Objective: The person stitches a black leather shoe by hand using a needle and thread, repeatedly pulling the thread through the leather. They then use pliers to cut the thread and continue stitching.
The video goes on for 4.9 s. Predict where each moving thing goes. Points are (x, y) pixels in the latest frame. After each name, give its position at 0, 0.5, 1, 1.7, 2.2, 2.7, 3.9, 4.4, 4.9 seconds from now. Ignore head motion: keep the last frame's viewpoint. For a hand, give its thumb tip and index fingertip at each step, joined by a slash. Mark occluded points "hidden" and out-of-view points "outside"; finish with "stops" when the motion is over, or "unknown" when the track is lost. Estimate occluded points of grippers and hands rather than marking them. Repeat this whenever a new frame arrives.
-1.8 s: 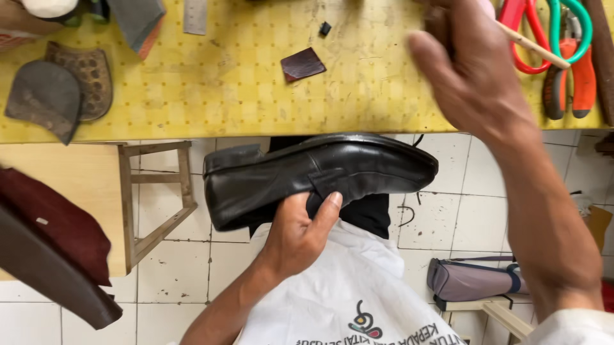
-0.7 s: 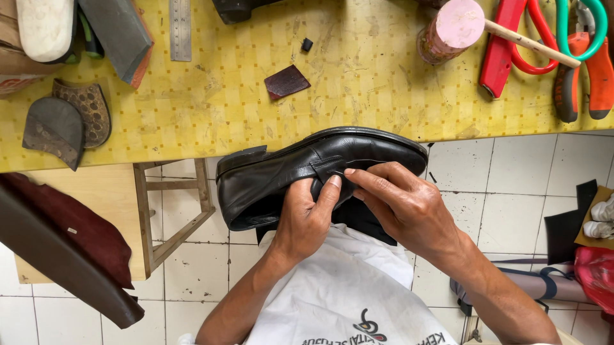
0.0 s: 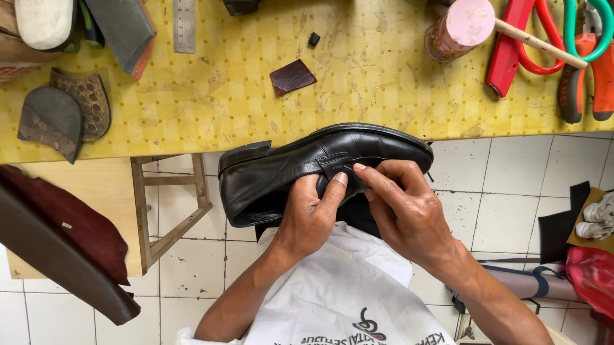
wooden-handled stitching awl: (369, 179) (369, 184) (369, 184) (368, 183) (365, 180) (367, 182) (365, 187) (365, 177) (455, 202)
left hand: (340, 176)/(351, 169) (339, 179)/(350, 171) (339, 173)/(351, 166) (341, 174)/(353, 167) (340, 172)/(354, 165) (313, 158)/(340, 167) (320, 162)/(338, 159) (315, 152)/(337, 157) (325, 149)/(345, 163)
right hand: (375, 186)/(357, 170) (371, 187)/(355, 176) (369, 187)/(355, 175) (370, 187)/(354, 174) (370, 183)/(353, 169) (366, 183)/(354, 170) (369, 190)/(355, 173) (365, 178)/(363, 159) (471, 202)/(466, 188)

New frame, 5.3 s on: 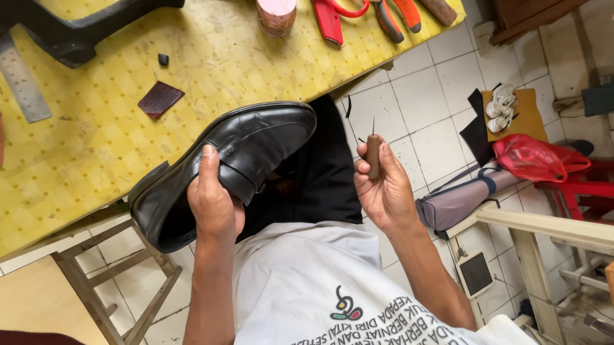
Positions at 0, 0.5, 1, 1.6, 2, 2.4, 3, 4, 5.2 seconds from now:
black leather loafer: (225, 163) (226, 158) (232, 155) (230, 155) (233, 222) (244, 204) (245, 212) (251, 206) (248, 205)
wooden-handled stitching awl: (373, 153) (372, 158) (367, 163) (364, 165) (372, 172) (347, 187) (330, 197) (284, 202) (279, 205)
left hand: (207, 144)/(236, 145) (204, 138)/(230, 140) (204, 142)/(221, 140) (199, 154)/(213, 152) (244, 225)/(234, 248) (268, 210)/(233, 222) (257, 208)/(252, 234) (264, 196)/(252, 222) (262, 196)/(251, 221)
right hand: (384, 146)/(373, 138) (381, 147)/(366, 134) (375, 157)/(360, 142) (370, 174)/(366, 142) (377, 180)/(365, 158) (350, 196)/(341, 173) (335, 205)/(321, 184) (279, 210)/(270, 202) (276, 208)/(270, 207)

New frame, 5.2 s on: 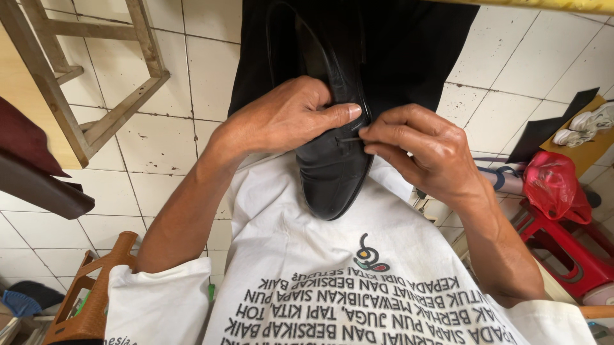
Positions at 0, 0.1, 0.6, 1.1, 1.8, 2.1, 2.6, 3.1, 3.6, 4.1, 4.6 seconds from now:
black leather loafer: (328, 107) (329, 106) (328, 107) (329, 106) (374, 107) (386, 110) (387, 119) (385, 118) (383, 114) (380, 114) (376, 114)
wooden-handled stitching awl: (374, 142) (373, 136) (371, 136) (372, 138) (437, 79) (433, 82) (431, 84) (435, 81) (441, 88) (418, 133) (415, 129)
left hand: (355, 106)/(319, 134) (355, 105)/(319, 133) (355, 105)/(317, 133) (355, 106)/(317, 133) (379, 86)/(364, 91) (393, 112)/(391, 117) (398, 119)/(391, 119) (370, 114)/(375, 120) (372, 106)/(366, 90) (389, 105)/(374, 120) (388, 104)/(372, 120)
right hand: (365, 141)/(360, 136) (365, 136)/(360, 131) (363, 136)/(360, 133) (362, 140)/(359, 137) (454, 81)/(439, 59) (449, 85)/(434, 60) (447, 86)/(435, 61) (454, 84)/(443, 54) (454, 89)/(447, 67) (408, 136)/(415, 124) (407, 128)/(411, 120)

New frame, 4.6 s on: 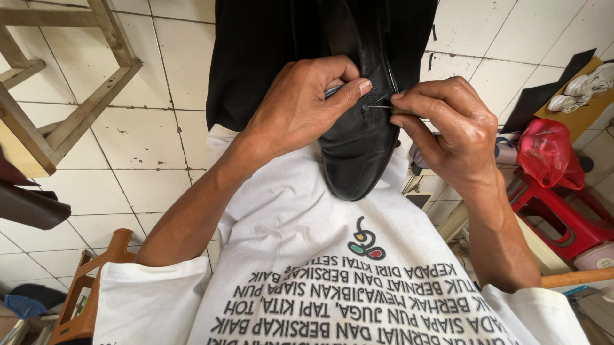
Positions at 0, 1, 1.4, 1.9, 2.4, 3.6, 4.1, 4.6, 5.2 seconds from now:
black leather loafer: (357, 96) (355, 95) (356, 96) (305, 108) (313, 91) (313, 99) (313, 100) (310, 99) (319, 95)
wooden-handled stitching awl: (401, 110) (401, 114) (400, 115) (470, 131) (452, 97) (376, 131) (372, 130) (373, 126) (366, 122)
left hand: (369, 84)/(353, 102) (368, 82)/(354, 101) (370, 83)/(353, 103) (307, 135)/(304, 137) (295, 85)/(330, 86) (310, 91)/(319, 80) (306, 102)/(322, 107) (298, 100)/(314, 95) (312, 84)/(335, 99)
right hand: (392, 109)/(396, 100) (402, 112)/(384, 113) (388, 120)/(390, 113) (520, 122)/(460, 102) (471, 100)/(436, 71) (367, 131)/(361, 111) (359, 130)/(360, 112) (366, 126)/(363, 111) (355, 121)/(360, 102)

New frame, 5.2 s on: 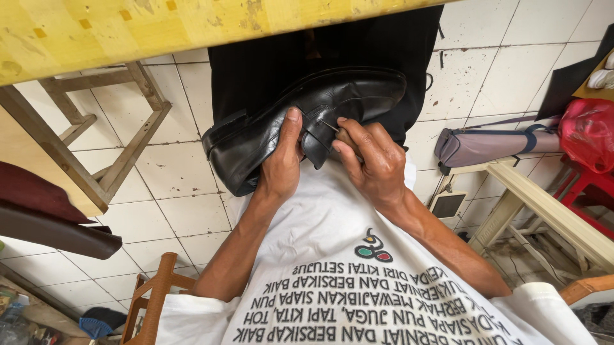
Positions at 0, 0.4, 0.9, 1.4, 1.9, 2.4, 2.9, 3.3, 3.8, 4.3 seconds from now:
wooden-handled stitching awl: (347, 138) (350, 137) (353, 136) (350, 132) (353, 127) (352, 128) (353, 124) (352, 134) (345, 127) (345, 119)
left hand: (294, 111)/(317, 122) (293, 110)/(318, 120) (293, 110)/(318, 122) (292, 111)/(312, 124) (295, 103)/(322, 120) (292, 103)/(319, 119) (295, 105)/(320, 121) (293, 104)/(321, 118) (292, 101)/(316, 110) (290, 98)/(315, 94)
right hand: (337, 139)/(339, 121) (342, 141)/(343, 121) (345, 140)/(342, 121) (342, 137)/(340, 119) (344, 131)/(343, 108) (345, 134)/(340, 111) (346, 128)/(342, 108) (344, 138)/(343, 118) (337, 131)/(339, 109) (341, 123)/(334, 107)

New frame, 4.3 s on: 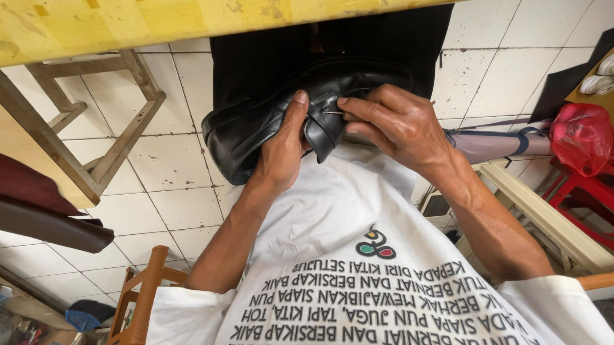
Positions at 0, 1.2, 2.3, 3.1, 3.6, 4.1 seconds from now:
black leather loafer: (305, 108) (304, 100) (303, 86) (300, 89) (303, 94) (304, 97)
wooden-handled stitching awl: (353, 116) (350, 97) (345, 90) (340, 86) (354, 95) (345, 113)
left hand: (297, 92)/(322, 89) (328, 101)/(333, 85) (324, 94)/(330, 93) (324, 100)/(308, 112) (327, 111)/(319, 125) (328, 114)/(329, 117)
right hand: (348, 120)/(342, 103) (340, 100)/(340, 85) (339, 95)/(334, 74) (333, 91)/(331, 67) (354, 105)/(337, 85) (342, 121)/(335, 97)

